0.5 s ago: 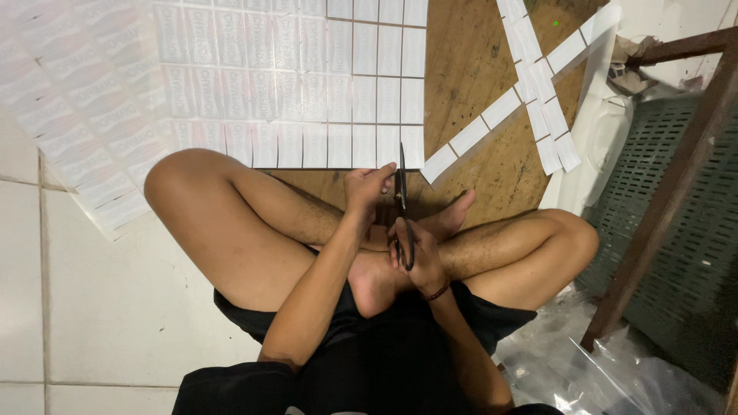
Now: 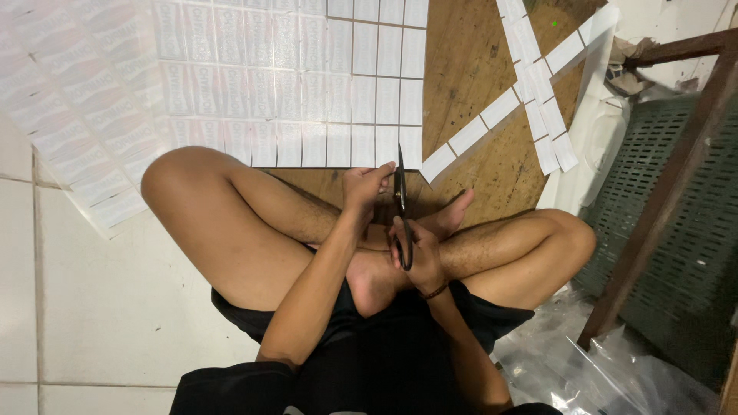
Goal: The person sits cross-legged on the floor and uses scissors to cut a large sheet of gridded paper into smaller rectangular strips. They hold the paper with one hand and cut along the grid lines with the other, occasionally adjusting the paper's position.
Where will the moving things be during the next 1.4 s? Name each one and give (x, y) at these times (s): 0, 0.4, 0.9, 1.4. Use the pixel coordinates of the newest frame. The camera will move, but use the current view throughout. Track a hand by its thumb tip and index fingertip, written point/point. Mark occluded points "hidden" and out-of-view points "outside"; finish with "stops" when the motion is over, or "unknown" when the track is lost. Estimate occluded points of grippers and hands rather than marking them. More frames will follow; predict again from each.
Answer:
black scissors: (401, 203) (403, 197) (404, 189) (404, 177)
right hand: (397, 224)/(390, 243) (399, 218)/(392, 238) (400, 209)/(394, 230) (402, 194)/(395, 216)

